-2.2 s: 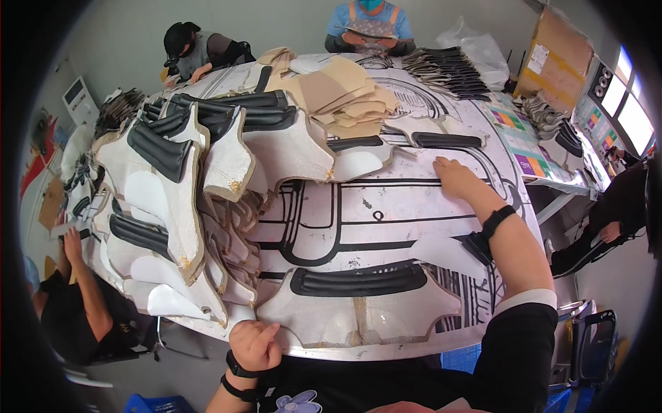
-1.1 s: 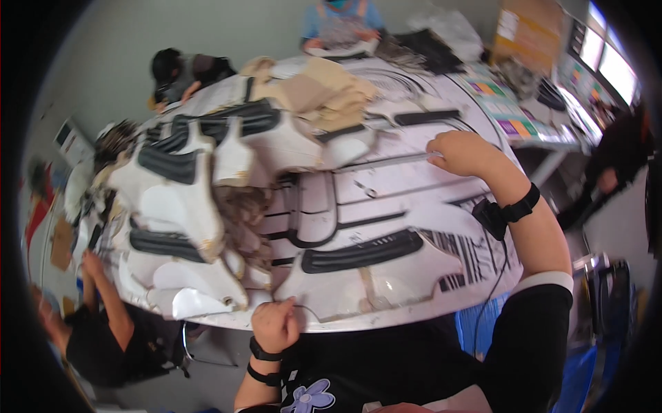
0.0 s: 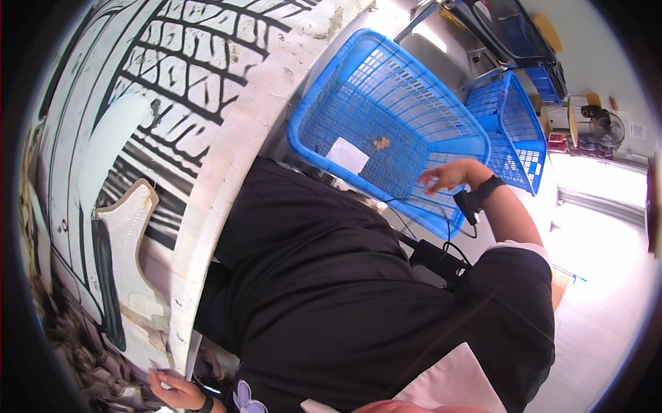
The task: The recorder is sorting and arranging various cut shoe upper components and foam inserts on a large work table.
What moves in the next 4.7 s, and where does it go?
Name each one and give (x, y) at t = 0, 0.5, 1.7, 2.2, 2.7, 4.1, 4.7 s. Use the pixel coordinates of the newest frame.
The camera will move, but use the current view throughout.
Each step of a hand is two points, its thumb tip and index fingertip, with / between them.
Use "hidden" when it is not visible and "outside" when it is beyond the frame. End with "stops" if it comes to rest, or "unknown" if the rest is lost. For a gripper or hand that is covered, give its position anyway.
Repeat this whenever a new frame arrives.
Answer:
blue plastic basket: (389, 132) (394, 128) (403, 142) stops
right hand: (427, 194)/(424, 185) (370, 195)/(373, 186) (448, 196)/(460, 189) outside (418, 159)/(407, 117) (503, 151)/(499, 149) (520, 104)/(516, 105)

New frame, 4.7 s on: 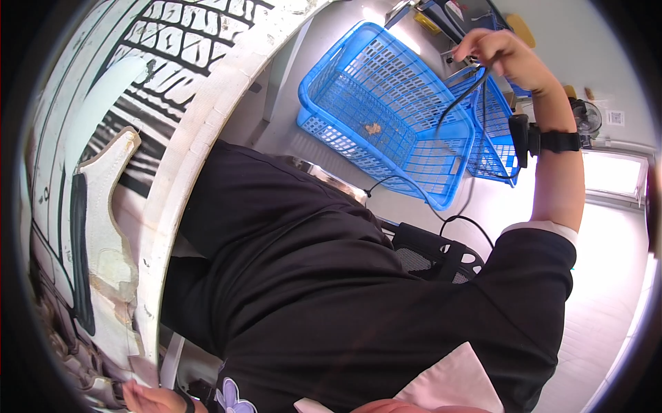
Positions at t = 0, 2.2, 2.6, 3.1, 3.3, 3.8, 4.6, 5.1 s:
left hand: (132, 377)/(121, 368) (425, 72)/(427, 2) unknown

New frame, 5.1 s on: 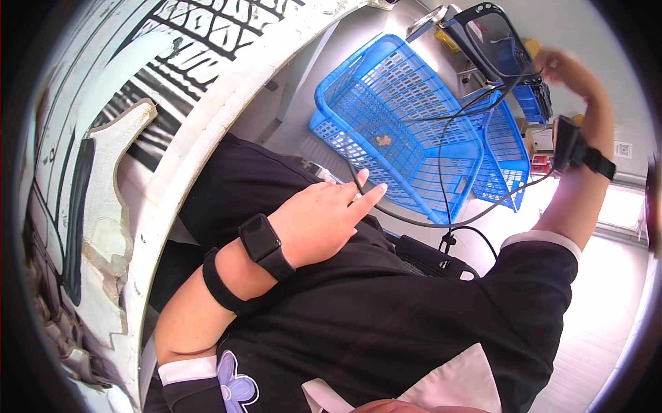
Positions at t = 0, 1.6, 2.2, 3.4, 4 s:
left hand: (349, 227)/(377, 186) (275, 183)/(261, 165) (413, 191)/(410, 160) (148, 393)/(132, 389) unknown

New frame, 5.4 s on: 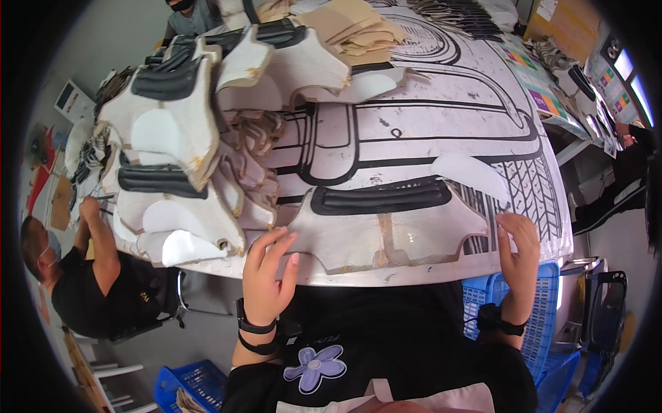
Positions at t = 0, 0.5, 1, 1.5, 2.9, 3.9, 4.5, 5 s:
beige shoe upper with black padded collar: (385, 227) (385, 227) (385, 227) (396, 229) (396, 230) (393, 237) stops
white half-oval insert: (472, 176) (469, 177) (486, 159) (506, 175) (397, 255) (394, 266) stops
left hand: (295, 258)/(292, 235) (302, 243)/(302, 222) (309, 264)/(292, 238) (332, 258)/(322, 214) (335, 257)/(331, 247) (331, 256)/(325, 252) (334, 255)/(331, 249) (313, 273)/(307, 281)
right hand: (501, 231)/(500, 219) (494, 198)/(501, 169) (513, 185)/(518, 172) (517, 229)/(505, 210) (452, 258)/(456, 241) (443, 262)/(443, 255) stops

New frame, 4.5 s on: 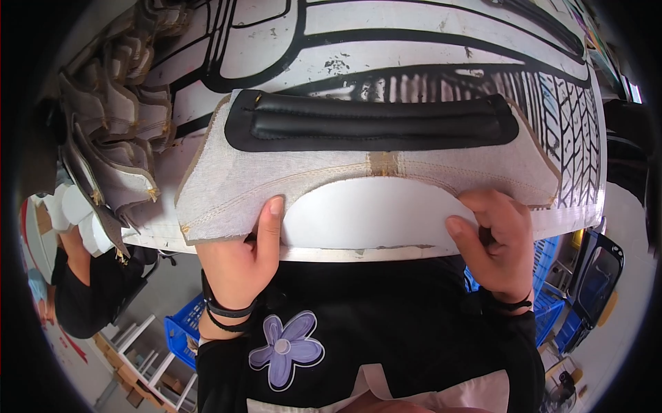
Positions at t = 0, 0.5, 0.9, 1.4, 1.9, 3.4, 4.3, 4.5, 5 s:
beige shoe upper with black padded collar: (382, 163) (380, 166) (375, 151) stops
white half-oval insert: (379, 214) (373, 218) (393, 207) (400, 198) (424, 202) (371, 198) stops
left hand: (273, 203)/(269, 191) (241, 242)/(240, 245) (311, 265)/(323, 238) (381, 239)/(398, 206) (391, 230)/(426, 206) (265, 233)/(265, 229) (270, 233)/(270, 228) stops
right hand: (454, 220)/(460, 210) (451, 220)/(457, 211) (451, 215)/(462, 211) (447, 211)/(457, 207) (451, 205)/(464, 196) (316, 235)/(311, 230) (336, 204)/(333, 192) (331, 208)/(318, 192) (303, 230)/(308, 204)

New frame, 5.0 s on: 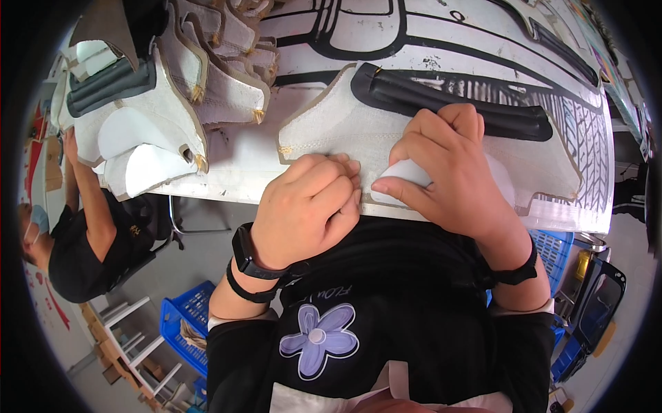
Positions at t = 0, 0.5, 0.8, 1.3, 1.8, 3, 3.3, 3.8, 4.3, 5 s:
beige shoe upper with black padded collar: (434, 140) (434, 140) (434, 140) (434, 140) (434, 140) (582, 55) (504, 8) (534, 7) (498, 45) (509, 38)
white half-oval insert: (429, 183) (429, 183) (429, 183) (429, 183) (429, 183) (521, 41) hidden hidden hidden hidden
left hand: (349, 194)/(352, 185) (347, 195)/(350, 188) (350, 191)/(351, 185) (432, 246)/(448, 183) (385, 230)/(390, 172) (536, 159)/(516, 52) (516, 57)/(579, 29) unknown
right hand: (390, 189)/(402, 164) (389, 188)/(402, 162) (400, 190)/(410, 165) (426, 232)/(437, 182) (481, 222)/(494, 172) (551, 166)/(565, 113) unknown

